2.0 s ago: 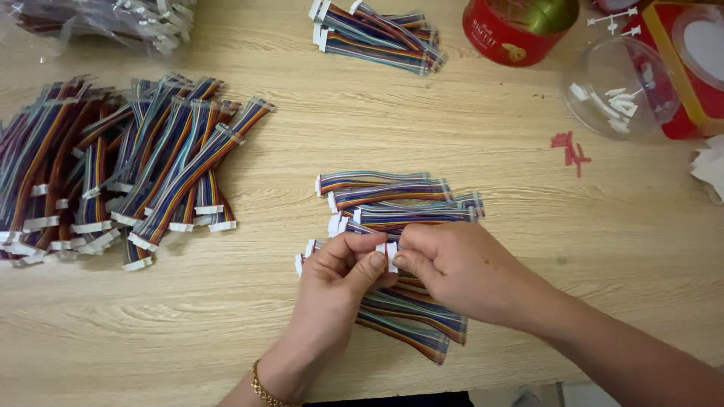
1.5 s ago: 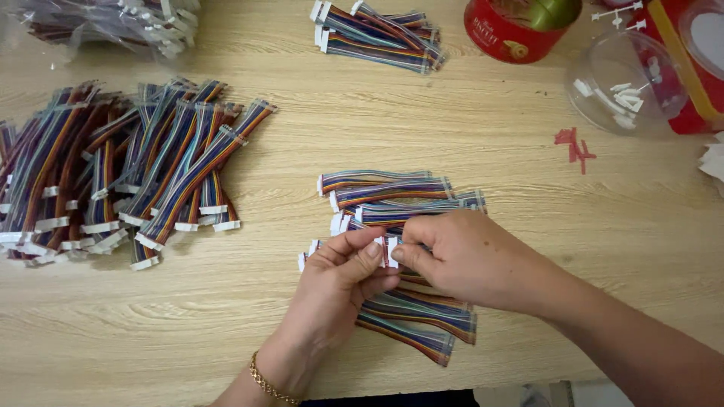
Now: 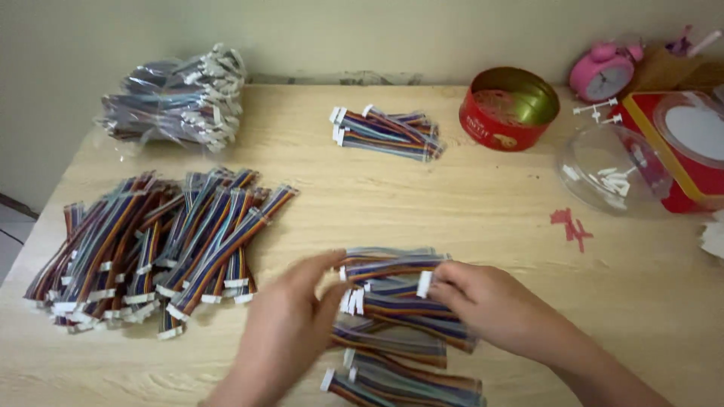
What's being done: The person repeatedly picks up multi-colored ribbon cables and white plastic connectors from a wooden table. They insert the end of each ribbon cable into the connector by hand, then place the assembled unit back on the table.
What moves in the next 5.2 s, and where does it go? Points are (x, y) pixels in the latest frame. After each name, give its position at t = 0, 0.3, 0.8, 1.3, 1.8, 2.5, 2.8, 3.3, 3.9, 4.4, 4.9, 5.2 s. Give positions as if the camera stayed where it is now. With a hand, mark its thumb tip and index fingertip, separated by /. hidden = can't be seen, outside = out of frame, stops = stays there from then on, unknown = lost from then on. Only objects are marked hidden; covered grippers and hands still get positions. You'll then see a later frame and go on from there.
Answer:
rainbow ribbon cable with wide white connector: (436, 286) (495, 282) (604, 251) (594, 247) (605, 269) (526, 297) (568, 336) (566, 329) (453, 338) (420, 331) (414, 339) (417, 341)
rainbow ribbon cable with white connector: (384, 146) (389, 146) (389, 155) (401, 207) (404, 267) (424, 294) (445, 311) (428, 279) (440, 279) (456, 294) (456, 300) (461, 306)
small red plastic clip: hidden hidden hidden hidden (562, 256) hidden hidden hidden (414, 314) hidden hidden hidden
left hand: (345, 287)/(341, 251) (350, 148)/(340, 139) (349, 154)/(342, 140) (351, 216)/(345, 203) (357, 259)/(355, 251) (357, 296)/(366, 279) (366, 298)/(375, 289) (359, 292)/(371, 280) (375, 300)/(384, 290) (384, 310)/(384, 289) (388, 320)/(387, 295) (384, 317)/(387, 294)
right hand: (425, 291)/(432, 298) (471, 302)/(476, 287) (586, 251)/(593, 248) (582, 250)/(599, 258) (564, 270)/(564, 250) (492, 298)/(488, 297) (527, 321)/(529, 317) (532, 306)/(534, 299) (417, 339)/(411, 298) (417, 334)/(395, 294) (421, 347)/(388, 299) (410, 347)/(394, 307)

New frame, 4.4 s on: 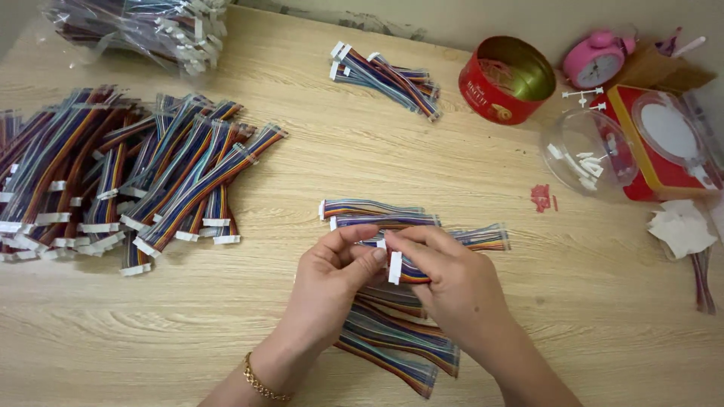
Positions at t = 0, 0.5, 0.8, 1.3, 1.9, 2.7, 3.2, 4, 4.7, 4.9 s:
rainbow ribbon cable with wide white connector: (413, 272) (407, 280) (412, 281) (414, 285) (415, 298) (415, 292) (427, 278) (429, 283) (417, 305) (415, 311)
rainbow ribbon cable with white connector: (450, 240) (449, 246) (455, 251) (468, 250) (468, 262) (464, 257) (467, 258) (468, 259) (477, 273) (474, 281)
left hand: (377, 253)/(376, 234) (380, 263)/(380, 240) (377, 259)/(380, 238) (384, 261)/(389, 249) (387, 272)/(382, 244) (380, 264)/(368, 232) (378, 252)/(374, 230) (384, 260)/(388, 246) (394, 280)/(398, 250) (395, 285)/(399, 255)
right hand: (409, 276)/(392, 236) (410, 289)/(385, 240) (401, 288)/(393, 246) (396, 303)/(397, 254) (392, 313)/(391, 258) (395, 305)/(387, 253) (397, 292)/(397, 247) (402, 296)/(400, 254) (412, 317)/(401, 259) (410, 313)/(398, 263)

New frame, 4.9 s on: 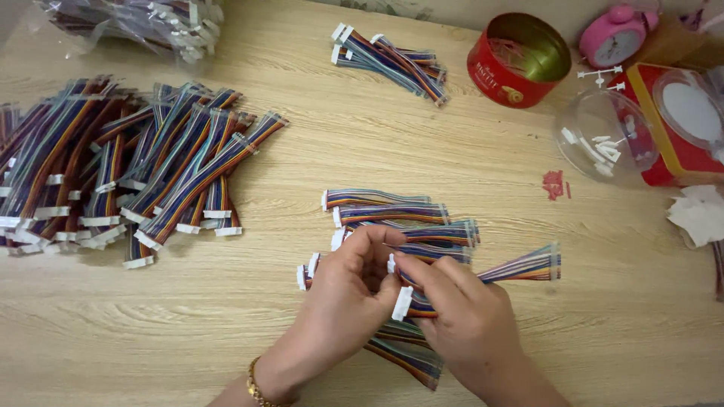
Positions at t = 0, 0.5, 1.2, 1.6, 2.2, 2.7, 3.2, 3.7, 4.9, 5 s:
rainbow ribbon cable with wide white connector: (419, 305) (420, 288) (419, 294) (430, 278) (421, 262) (412, 268) (506, 239) (569, 232) (572, 185) (582, 187)
rainbow ribbon cable with white connector: (482, 274) (477, 260) (477, 269) (480, 259) (453, 236) (447, 238) (423, 216) stops
small bunch of rainbow ribbon cables: (390, 62) (390, 62) (390, 62) (390, 62) (390, 62) (390, 62) (390, 62) (388, 49) (382, 107) (382, 107)
left hand: (399, 278)/(403, 246) (395, 265)/(394, 232) (399, 267)/(394, 230) (392, 261)/(400, 241) (387, 257)/(396, 242) (390, 271)/(398, 254) (340, 178)/(336, 142) (370, 32)/(394, 13) (340, 191)/(331, 171) (331, 194)/(332, 180)
right hand: (413, 307)/(401, 256) (410, 299)/(402, 248) (414, 296)/(403, 250) (410, 296)/(407, 242) (415, 268)/(435, 272) (413, 273)/(433, 277) (475, 245)/(494, 222) (553, 232)/(568, 225) (564, 182)/(576, 188) (572, 188)/(584, 190)

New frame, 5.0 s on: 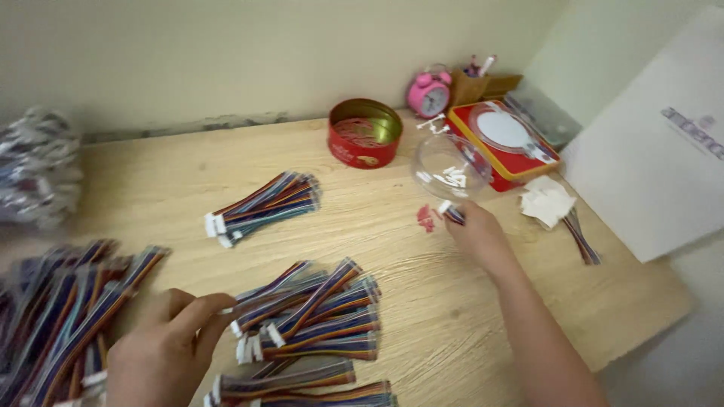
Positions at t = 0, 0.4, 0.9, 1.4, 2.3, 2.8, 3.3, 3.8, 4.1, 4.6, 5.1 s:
rainbow ribbon cable with wide white connector: (454, 214) (427, 279) (362, 331) (309, 346) (294, 361) (303, 367) (313, 353) (303, 368) (303, 377) (298, 381) (302, 373)
rainbow ribbon cable with white connector: (277, 294) (270, 314) (290, 305) (299, 323) (320, 321) (342, 310) (334, 317) stops
small red plastic clip: hidden (397, 274) (307, 336) (281, 347) hidden hidden (282, 354) hidden hidden hidden hidden
left hand: (228, 316)/(226, 301) (245, 355)/(245, 332) (242, 337)/(246, 320) (265, 347)/(273, 329) (266, 349)/(254, 346) (264, 353)/(253, 346) (263, 352)/(258, 335) (274, 357)/(264, 334) (278, 354)/(262, 343) (270, 353)/(252, 349) (276, 357)/(257, 336)
right hand: (447, 218)/(457, 215) (401, 283)/(393, 263) (331, 346)/(323, 340) (290, 364)/(279, 307) (290, 381)/(262, 338) (307, 387)/(275, 341) (290, 380)/(277, 340) (301, 389)/(270, 348) (307, 387)/(270, 346) (302, 393)/(266, 345) (300, 386)/(268, 341)

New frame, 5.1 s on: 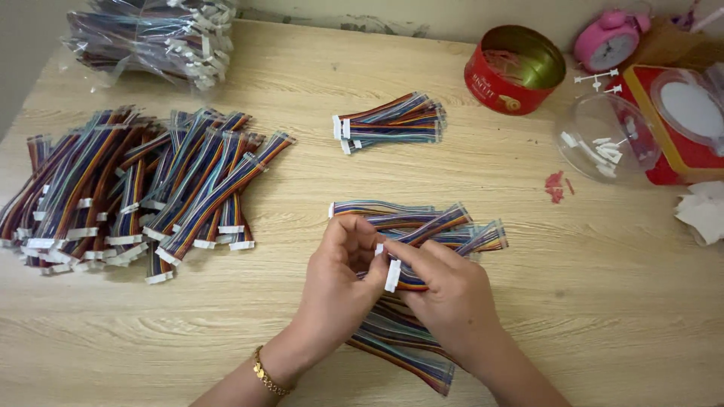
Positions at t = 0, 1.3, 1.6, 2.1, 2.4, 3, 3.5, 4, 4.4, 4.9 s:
rainbow ribbon cable with wide white connector: (408, 279) (404, 295) (411, 282) (406, 283) (413, 277) (412, 275) (422, 271) (414, 262) (409, 268) (415, 261)
rainbow ribbon cable with white connector: (455, 245) (458, 255) (456, 250) (452, 250) (454, 249) (458, 251) (440, 251) (436, 238) (439, 242) (392, 260)
small red plastic clip: hidden hidden hidden hidden hidden hidden (388, 249) (390, 257) (397, 267) (399, 259)
left hand: (385, 257)/(374, 232) (388, 258)/(378, 242) (383, 254)/(377, 229) (383, 261)/(377, 232) (385, 259)/(380, 231) (382, 255)/(378, 229) (378, 247)/(386, 235) (380, 252)/(387, 240) (390, 267)/(398, 254) (389, 254)/(397, 243)
right hand: (400, 290)/(388, 239) (397, 298)/(393, 253) (400, 294)/(390, 245) (393, 294)/(384, 247) (396, 290)/(390, 244) (399, 290)/(391, 242) (396, 291)/(406, 226) (406, 271)/(429, 277) (408, 276)/(431, 281) (414, 269)/(431, 272)

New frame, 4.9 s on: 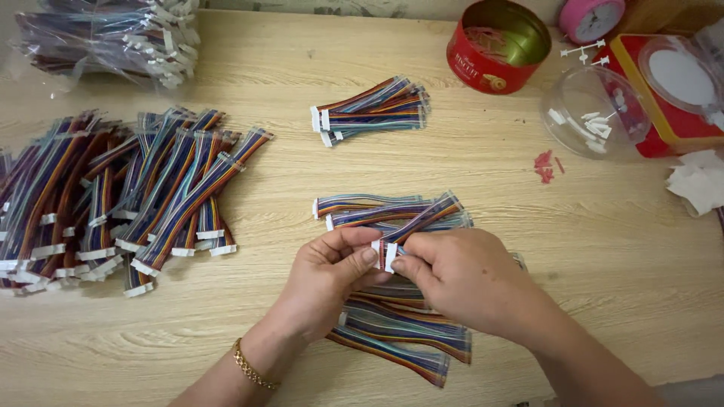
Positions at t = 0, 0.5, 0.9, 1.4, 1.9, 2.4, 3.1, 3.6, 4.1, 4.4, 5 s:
rainbow ribbon cable with wide white connector: (398, 257) (392, 269) (401, 257) (399, 273) (402, 263) (393, 262) (494, 216) (586, 191) (561, 156) (569, 158) (432, 235)
rainbow ribbon cable with white connector: (379, 253) (425, 233) (379, 256) (384, 272) (382, 262) (380, 262) (379, 273) stops
rainbow ribbon cable with white connector: hidden hidden hidden hidden hidden hidden (370, 111) (383, 106) (374, 154) (397, 218) (375, 216)
small red plastic clip: (382, 254) (381, 255) (380, 256) (388, 273) (387, 263) hidden hidden hidden hidden hidden hidden
left hand: (372, 250)/(381, 238) (379, 269)/(384, 259) (370, 253)/(376, 240) (382, 278)/(387, 268) (377, 260)/(386, 244) (376, 264)/(384, 251) (316, 200)/(313, 179) (331, 129)/(331, 113) (295, 173)/(293, 159) (311, 211)/(315, 204) (344, 224)/(350, 212)
right hand: (397, 265)/(416, 267) (394, 278)/(420, 278) (398, 268)/(417, 268) (403, 282)/(426, 283) (399, 270)/(418, 271) (391, 271)/(412, 275) (469, 228)/(486, 219) (573, 192)/(583, 191) (544, 160)/(559, 159) (560, 164)/(549, 169) (400, 244)/(396, 230)

